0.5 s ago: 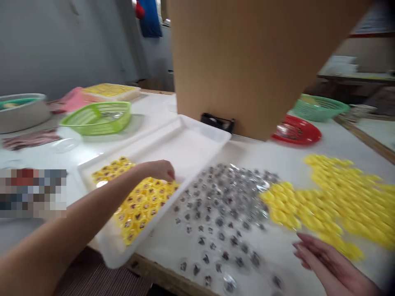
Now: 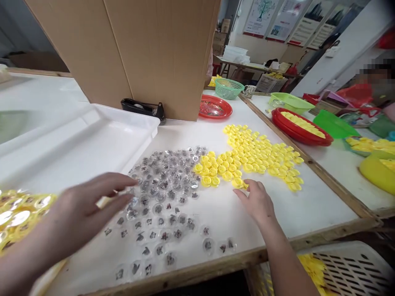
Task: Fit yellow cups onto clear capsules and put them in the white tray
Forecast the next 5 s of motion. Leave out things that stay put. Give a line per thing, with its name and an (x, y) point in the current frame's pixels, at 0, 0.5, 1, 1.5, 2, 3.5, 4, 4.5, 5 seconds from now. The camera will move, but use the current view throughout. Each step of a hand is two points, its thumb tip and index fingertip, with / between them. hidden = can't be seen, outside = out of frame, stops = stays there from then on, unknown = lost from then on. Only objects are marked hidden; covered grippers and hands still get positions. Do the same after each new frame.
yellow cup: (238, 183) (228, 193) (168, 192) (178, 199) (183, 210) (180, 215) (179, 216) (177, 212) (180, 207)
clear capsule: hidden hidden hidden (194, 212) (186, 208) (182, 214) (182, 215) (179, 212) (180, 211)
left hand: (131, 192)/(134, 183) (188, 208)/(189, 205) (162, 190)/(167, 186) (173, 199)/(180, 191) (180, 209)/(188, 201) (180, 208)/(191, 211) (181, 209)/(190, 210) (180, 207)/(188, 204) (185, 213)/(186, 203)
right hand: (238, 188)/(243, 182) (228, 194)/(231, 191) (190, 225)/(189, 211) (195, 221)/(194, 207) (189, 215)/(186, 200) (191, 218)/(179, 208) (192, 218)/(176, 206) (186, 215)/(179, 205) (189, 212)/(189, 206)

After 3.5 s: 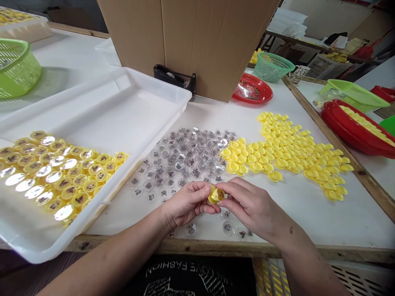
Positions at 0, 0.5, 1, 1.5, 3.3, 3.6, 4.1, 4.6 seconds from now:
yellow cup: (215, 195) (214, 195) (212, 190) (215, 187) hidden (111, 153) stops
clear capsule: (220, 194) (220, 195) (216, 191) (216, 191) hidden (111, 152) stops
yellow cup: (276, 176) (276, 176) (276, 176) (276, 176) (276, 176) (276, 176) (206, 181) (202, 176)
left hand: (213, 188)/(221, 193) (214, 189)/(220, 191) (214, 187)/(219, 186) (218, 194)/(217, 184) unknown
right hand: (223, 200)/(212, 188) (223, 200)/(210, 185) (217, 196)/(212, 184) (219, 194)/(220, 188) (275, 184)/(283, 178) (275, 179)/(277, 175) (216, 189)/(218, 177) (230, 185)/(226, 190)

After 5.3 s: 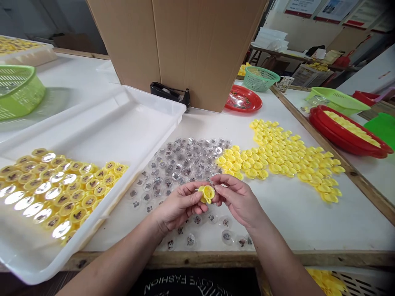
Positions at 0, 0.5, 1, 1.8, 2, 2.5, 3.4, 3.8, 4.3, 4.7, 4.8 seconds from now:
yellow cup: (207, 193) (203, 194) (204, 199) (204, 199) (205, 203) stops
clear capsule: (214, 187) (207, 192) (208, 197) (209, 197) (210, 200) (210, 201) (210, 199) (210, 199) (211, 198) (210, 201) (209, 201)
left hand: (204, 194)/(209, 185) (201, 187)/(209, 196) (201, 189)/(209, 194) (203, 189)/(209, 197) (206, 191)/(211, 198) (205, 192)/(213, 200) (204, 191)/(208, 197) (205, 191)/(211, 196) (205, 190)/(211, 197) stops
right hand: (216, 186)/(213, 181) (215, 197)/(203, 187) (210, 201)/(201, 191) (213, 201)/(204, 193) (213, 203)/(206, 199) (214, 204)/(202, 195) (216, 199)/(202, 193) (213, 202)/(205, 195) (214, 201)/(204, 194) (214, 203)/(202, 195) (213, 203)/(202, 197)

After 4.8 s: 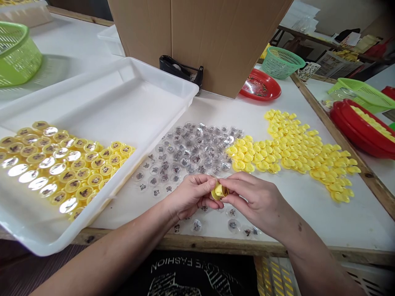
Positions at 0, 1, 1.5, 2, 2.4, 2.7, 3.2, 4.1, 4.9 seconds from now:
yellow cup: (218, 192) (217, 184) (173, 149) (107, 145) stops
clear capsule: (223, 191) (217, 188) (172, 152) (145, 148) (124, 145) (104, 142) stops
yellow cup: (249, 167) (249, 167) (249, 167) (249, 167) (249, 167) (251, 171) (208, 177) (218, 184) (219, 184)
left hand: (220, 182)/(222, 188) (225, 191)/(216, 183) (176, 157)/(174, 150) (105, 143)/(109, 140) (123, 124)/(124, 121) (210, 176)/(210, 174) (206, 171)/(213, 170) (218, 184)/(219, 174) (221, 187)/(221, 176)

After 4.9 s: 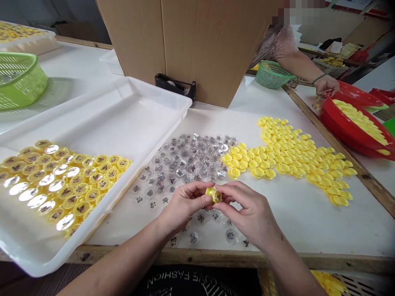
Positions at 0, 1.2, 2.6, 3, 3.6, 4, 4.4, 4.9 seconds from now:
yellow cup: (212, 194) (211, 194) (103, 153) (101, 153) stops
clear capsule: (217, 196) (214, 197) hidden hidden (98, 153) stops
yellow cup: (234, 173) (234, 173) (234, 173) (236, 174) (217, 196) (192, 173) (196, 177) (199, 181)
right hand: (218, 201)/(213, 190) (215, 204)/(216, 200) unknown

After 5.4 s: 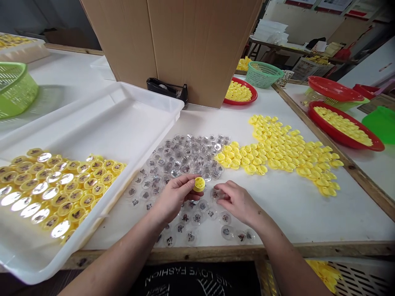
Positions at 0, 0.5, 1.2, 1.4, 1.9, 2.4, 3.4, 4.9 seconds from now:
yellow cup: (199, 184) (200, 185) (205, 192) (207, 195) (209, 196) (210, 194) (206, 190) hidden
clear capsule: (217, 193) (219, 193) (209, 190) (208, 193) (212, 195) (213, 193) (205, 194) hidden
left hand: (198, 180)/(200, 177) (201, 182)/(202, 179) (206, 189)/(210, 186) (207, 191)/(211, 188) (212, 197)/(215, 190) (211, 198)/(211, 188) (209, 198)/(206, 190) unknown
right hand: (222, 200)/(215, 193) (218, 200)/(218, 191) (206, 196)/(204, 183) (211, 200)/(201, 186) (217, 199)/(207, 191) (214, 200)/(210, 191) (210, 195)/(210, 191) (245, 191)/(244, 186)

